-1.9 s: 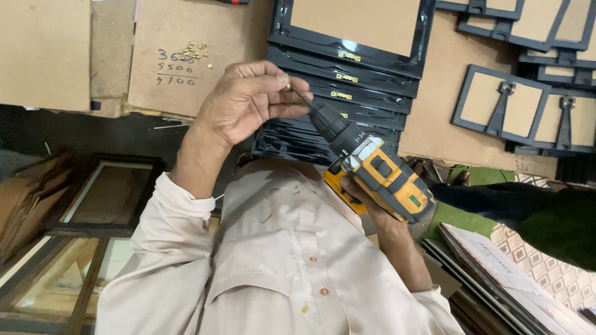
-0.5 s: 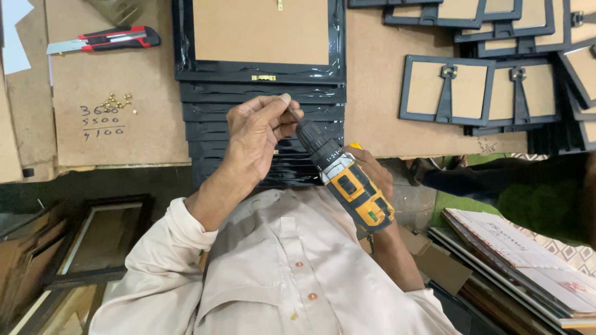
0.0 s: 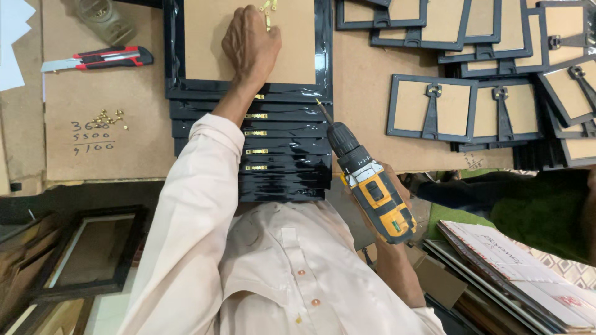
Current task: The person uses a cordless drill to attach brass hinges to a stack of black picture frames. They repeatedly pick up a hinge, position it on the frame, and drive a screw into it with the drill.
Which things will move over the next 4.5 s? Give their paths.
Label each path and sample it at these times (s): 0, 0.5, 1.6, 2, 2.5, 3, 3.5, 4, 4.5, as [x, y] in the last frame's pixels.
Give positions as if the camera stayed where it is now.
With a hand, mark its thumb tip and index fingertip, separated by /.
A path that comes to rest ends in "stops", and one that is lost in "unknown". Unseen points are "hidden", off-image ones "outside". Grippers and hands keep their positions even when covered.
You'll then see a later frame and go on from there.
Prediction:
yellow and black cordless drill: [372, 191] [396, 212] [348, 217] [341, 204] [341, 198] [340, 157] [361, 144] [404, 181] [412, 175]
brass hinge: hidden hidden [277, 156] [279, 156] [278, 155] [276, 152] [276, 152] [261, 169] [261, 169]
small brass screw: [318, 100] [343, 113] [299, 159] [293, 158] [291, 156] hidden hidden hidden hidden
right hand: [350, 185]/[363, 169] [355, 214]/[369, 198] [331, 224]/[344, 203] [327, 216]/[333, 205] [328, 215]/[333, 205] [343, 186]/[351, 172] [361, 183]/[361, 159] [375, 204]/[389, 185] [381, 201]/[389, 181]

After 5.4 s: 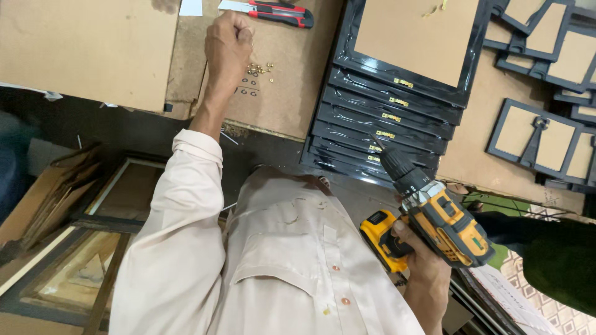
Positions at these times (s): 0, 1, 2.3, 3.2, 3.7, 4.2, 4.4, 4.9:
yellow and black cordless drill: [438, 212] [395, 203] [461, 249] [458, 253] [460, 262] [467, 255] [462, 247] [431, 227]
brass hinge: hidden hidden hidden hidden hidden [404, 105] [381, 158] [381, 150]
small brass screw: hidden [342, 120] [438, 149] [431, 159] [434, 167] [431, 152] [423, 146] [390, 147]
left hand: [250, 29]/[247, 33] [335, 114]/[339, 115] [382, 5]/outside [385, 7]/outside unknown
right hand: [399, 227]/[411, 212] [363, 209]/[374, 198] [428, 237]/[443, 234] [425, 246]/[439, 242] [426, 252]/[443, 248] [421, 243]/[438, 236] [421, 237]/[437, 230] [406, 230]/[416, 223]

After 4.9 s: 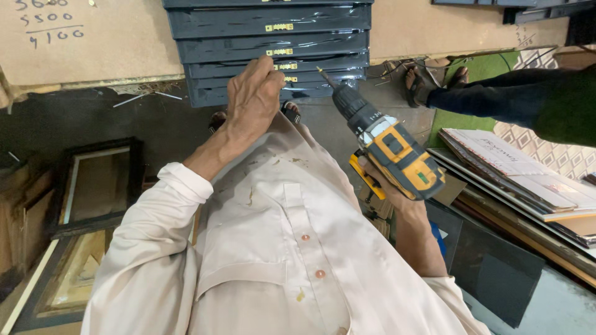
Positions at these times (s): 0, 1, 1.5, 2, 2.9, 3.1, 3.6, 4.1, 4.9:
yellow and black cordless drill: [389, 149] [363, 118] [352, 77] [359, 97] [439, 162] [434, 159] [384, 145] [367, 130] [373, 138]
brass hinge: [290, 79] [292, 77] [290, 74] [292, 84] [277, 98] stops
small brass screw: [319, 69] [299, 79] hidden hidden hidden hidden hidden hidden hidden
small brass screw: hidden hidden hidden hidden hidden hidden hidden [257, 19] [308, 30]
left hand: [276, 82]/[275, 85] [277, 82]/[274, 88] [283, 80]/[280, 83] [286, 88]/[284, 90] outside outside outside [240, 6]/[247, 13] [298, 13]/[308, 23]
right hand: [363, 162]/[372, 149] [349, 147]/[356, 130] [364, 112]/[387, 94] [370, 127]/[377, 79] [402, 184]/[412, 165] [393, 177]/[398, 157] [349, 171]/[358, 155] [327, 150]/[342, 127] [346, 147]/[362, 128]

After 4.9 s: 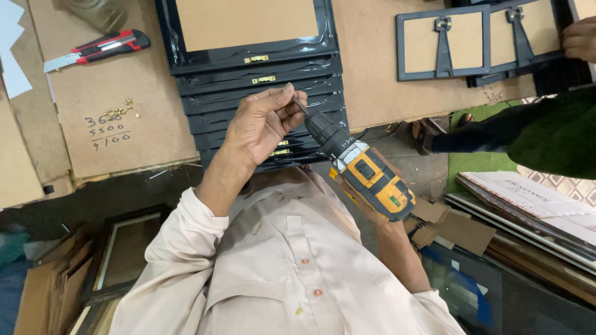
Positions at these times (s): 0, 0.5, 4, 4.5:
yellow and black cordless drill: [363, 173] [359, 183] [416, 176] [404, 170]
brass hinge: hidden hidden [262, 80] [280, 140]
small brass screw: [294, 97] [304, 102] [341, 90] [327, 93]
left hand: [285, 87]/[294, 92] [299, 92]/[305, 93] [257, 98]/[259, 105] [274, 145]/[273, 141]
right hand: [341, 183]/[353, 165] [343, 176]/[354, 159] [376, 179]/[384, 165] [368, 177]/[379, 163]

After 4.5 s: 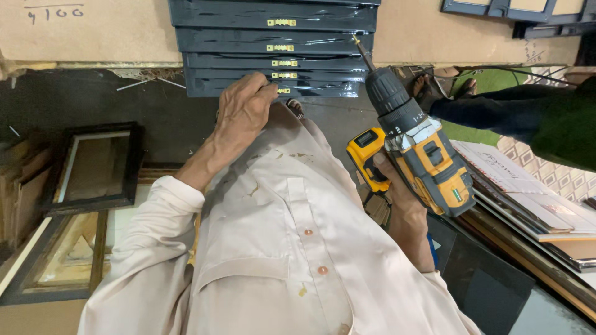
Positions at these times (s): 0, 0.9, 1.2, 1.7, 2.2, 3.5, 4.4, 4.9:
yellow and black cordless drill: [426, 156] [421, 157] [416, 158] [412, 161] [389, 152] [372, 105] [381, 102] [405, 135]
brass hinge: [282, 90] [290, 89] [291, 88] [293, 80] [295, 80] [295, 87] [298, 93] [272, 113]
small brass screw: [356, 39] [348, 49] [345, 54] [342, 58] [326, 80] hidden hidden hidden
left hand: [274, 96]/[273, 91] [265, 105]/[277, 86] [268, 107]/[279, 86] [272, 100]/[281, 80] [274, 101]/[283, 80] [280, 97]/[282, 87] [284, 110]/[278, 104] outside
right hand: [381, 156]/[398, 142] [377, 159]/[391, 146] [376, 162]/[392, 149] [376, 168]/[389, 155] [365, 168]/[374, 156] [364, 142]/[371, 121] [381, 137]/[386, 100] [376, 169]/[386, 145]

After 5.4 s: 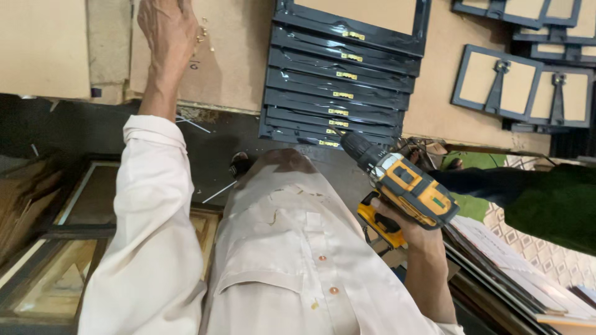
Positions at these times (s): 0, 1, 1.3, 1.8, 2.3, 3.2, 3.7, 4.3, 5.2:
yellow and black cordless drill: [402, 181] [406, 181] [399, 176] [398, 183] [387, 196] [405, 139] [419, 104] [423, 82] [393, 162]
small brass screw: hidden hidden [332, 91] [336, 98] [339, 111] [344, 84] hidden hidden hidden
right hand: [376, 202]/[388, 186] [375, 193]/[388, 180] [375, 188]/[385, 174] [378, 184]/[387, 170] [374, 183]/[381, 168] [384, 156]/[391, 139] [408, 136]/[414, 120] [423, 118]/[428, 94] [360, 175]/[371, 158]

